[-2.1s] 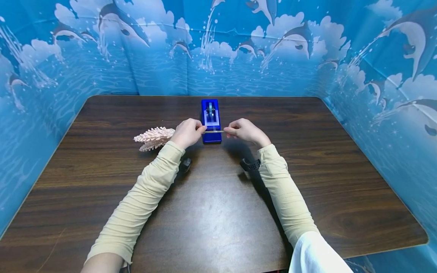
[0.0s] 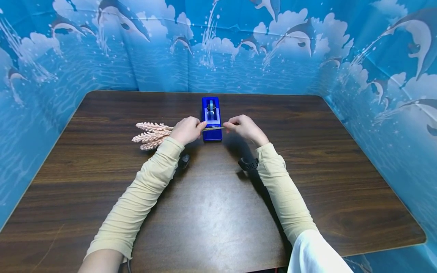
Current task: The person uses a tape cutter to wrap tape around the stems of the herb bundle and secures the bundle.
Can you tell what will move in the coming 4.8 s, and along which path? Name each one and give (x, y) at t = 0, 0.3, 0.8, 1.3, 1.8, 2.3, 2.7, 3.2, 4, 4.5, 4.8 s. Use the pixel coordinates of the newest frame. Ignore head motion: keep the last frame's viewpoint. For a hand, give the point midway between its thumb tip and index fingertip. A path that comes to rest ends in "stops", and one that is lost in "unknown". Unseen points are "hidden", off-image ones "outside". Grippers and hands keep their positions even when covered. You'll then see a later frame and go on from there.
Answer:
pale pink dried herb bundle: (162, 134) (162, 135) (164, 136) (164, 136) (165, 133) (164, 135) (163, 132) (161, 131) (158, 130) (154, 140) (151, 143)
left hand: (198, 129) (196, 129) (198, 130) (200, 134) (200, 129) (200, 132) (201, 131) (197, 130) (197, 134) (199, 143) (202, 143)
right hand: (222, 128) (221, 128) (221, 130) (221, 131) (220, 129) (218, 132) (224, 130) (222, 130) (218, 137) (218, 140) (219, 141)

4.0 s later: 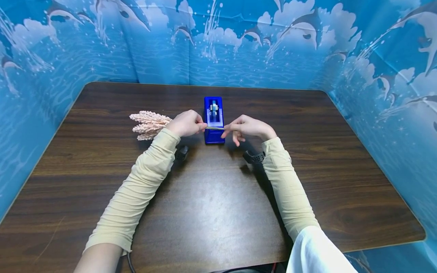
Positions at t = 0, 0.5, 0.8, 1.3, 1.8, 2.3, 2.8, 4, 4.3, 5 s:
pale pink dried herb bundle: (158, 124) (155, 134) (151, 137) (148, 145) (153, 137) (153, 136) (158, 123) (148, 123) (147, 119) (169, 89)
left hand: (198, 129) (200, 137) (203, 138) (201, 139) (202, 137) (200, 134) (195, 127) (193, 128) (189, 131) (176, 110)
right hand: (220, 132) (219, 135) (220, 136) (222, 137) (221, 133) (220, 132) (214, 130) (206, 127) (200, 131) (185, 120)

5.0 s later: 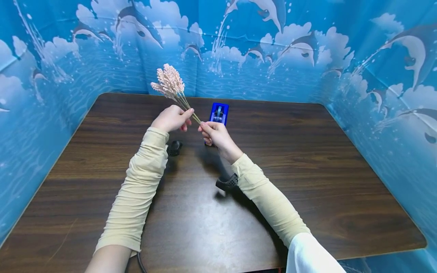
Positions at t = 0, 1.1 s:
pale pink dried herb bundle: (182, 99) (186, 125)
left hand: (187, 118) (184, 133)
right hand: (195, 127) (180, 162)

